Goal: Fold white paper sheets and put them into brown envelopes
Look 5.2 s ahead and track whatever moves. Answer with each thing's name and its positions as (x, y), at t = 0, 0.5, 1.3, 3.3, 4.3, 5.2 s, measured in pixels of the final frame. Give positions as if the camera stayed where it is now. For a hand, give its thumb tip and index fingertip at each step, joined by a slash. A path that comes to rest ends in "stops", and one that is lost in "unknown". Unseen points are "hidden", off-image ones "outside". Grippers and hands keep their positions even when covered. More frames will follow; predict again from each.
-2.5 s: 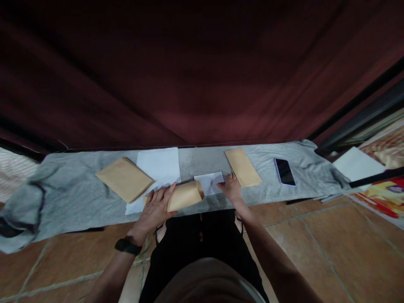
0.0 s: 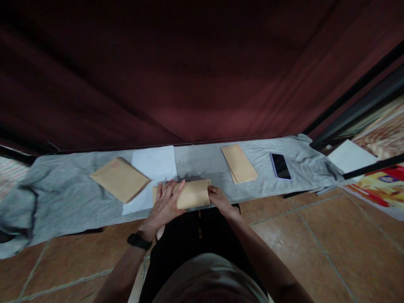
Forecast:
brown envelope: (184, 194) (186, 194) (186, 192) (201, 173) stops
left hand: (184, 208)/(183, 182) (184, 206)/(184, 181) (184, 204)/(185, 180) (197, 180)/(192, 173) (211, 172)/(214, 163) (209, 203)/(209, 191)
right hand: (205, 192)/(201, 197) (207, 189)/(206, 195) (208, 188)/(205, 193) (213, 186)/(209, 177) stops

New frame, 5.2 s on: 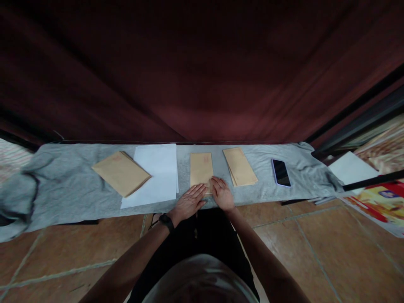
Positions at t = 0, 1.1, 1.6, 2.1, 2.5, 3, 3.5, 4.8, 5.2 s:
left hand: (207, 204)/(208, 192) (198, 194)/(201, 193) (196, 203)/(202, 192) (199, 206)/(201, 192) (202, 200)/(203, 188) (212, 179)/(214, 169) (211, 166)/(212, 157) (199, 209)/(197, 192) (195, 207)/(198, 193)
right hand: (214, 188)/(209, 180) (211, 192)/(210, 192) (206, 198)/(202, 189) (203, 204)/(204, 191) (208, 203)/(208, 190) (207, 202)/(207, 189) (208, 201)/(208, 188) (209, 202)/(211, 189) (197, 207)/(198, 193)

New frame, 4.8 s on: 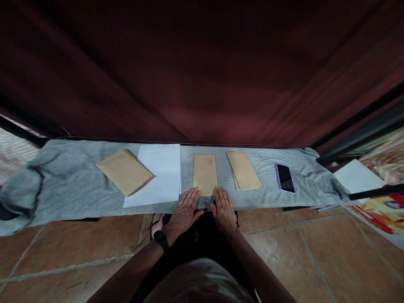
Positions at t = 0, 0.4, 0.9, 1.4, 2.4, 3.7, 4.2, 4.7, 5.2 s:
brown envelope: (205, 174) (205, 175) (205, 175) (204, 175) (205, 175) (205, 174) (205, 174) (206, 165) (208, 171)
left hand: (202, 211)/(200, 194) (197, 209)/(201, 195) (198, 212)/(197, 194) (211, 213)/(211, 195) (202, 212)/(203, 195) (200, 212)/(202, 196) (198, 193)/(196, 181) (213, 187)/(210, 176) (203, 196)/(210, 187)
right hand: (212, 205)/(214, 192) (200, 209)/(201, 195) (212, 206)/(212, 194) (214, 207)/(213, 194) (209, 207)/(208, 195) stops

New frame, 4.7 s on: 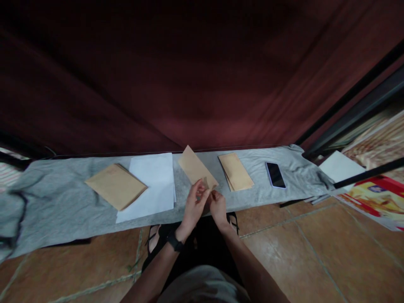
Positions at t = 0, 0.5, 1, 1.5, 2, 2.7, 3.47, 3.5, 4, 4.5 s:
brown envelope: (198, 171) (201, 176) (200, 179) (197, 179) stops
left hand: (206, 191)/(202, 181) (198, 201)/(204, 192) (195, 206)/(204, 195) (197, 204)/(202, 196) (206, 180)/(209, 172) (205, 178)/(207, 169) (204, 203)/(209, 191) (204, 204)/(209, 192) (198, 219)/(201, 202) (194, 221)/(195, 204)

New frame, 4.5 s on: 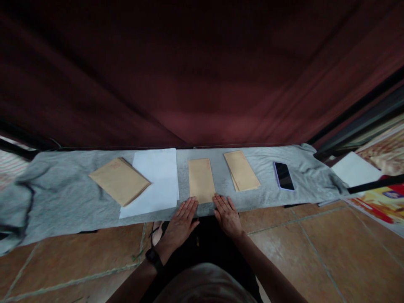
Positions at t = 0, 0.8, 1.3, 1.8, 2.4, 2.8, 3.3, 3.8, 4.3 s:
left hand: (197, 220)/(199, 203) (200, 220)/(201, 203) (212, 205)/(214, 192) (211, 213)/(212, 196) (212, 214)/(215, 198) (212, 214)/(215, 199) (212, 215)/(215, 199) (212, 214)/(216, 199) (211, 215)/(212, 203)
right hand: (215, 211)/(213, 198) (213, 213)/(211, 199) (213, 212)/(211, 200) (214, 206)/(209, 196) (206, 185)/(201, 175) (203, 173)/(200, 164) (198, 173)/(195, 162) (196, 183)/(190, 176) (202, 193)/(195, 185)

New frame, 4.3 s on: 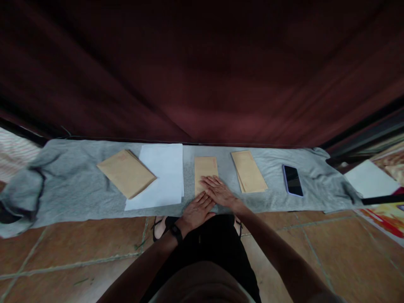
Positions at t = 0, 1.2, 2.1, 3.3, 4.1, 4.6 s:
left hand: (215, 214)/(217, 202) (201, 218)/(205, 203) (203, 220)/(204, 203) (205, 218)/(207, 201) (213, 181)/(214, 171) (215, 173)/(218, 164)
right hand: (207, 191)/(201, 182) (220, 201)/(217, 188) (220, 213)/(217, 200) (217, 212)/(215, 199) (221, 212)/(217, 199) (220, 211)/(218, 198)

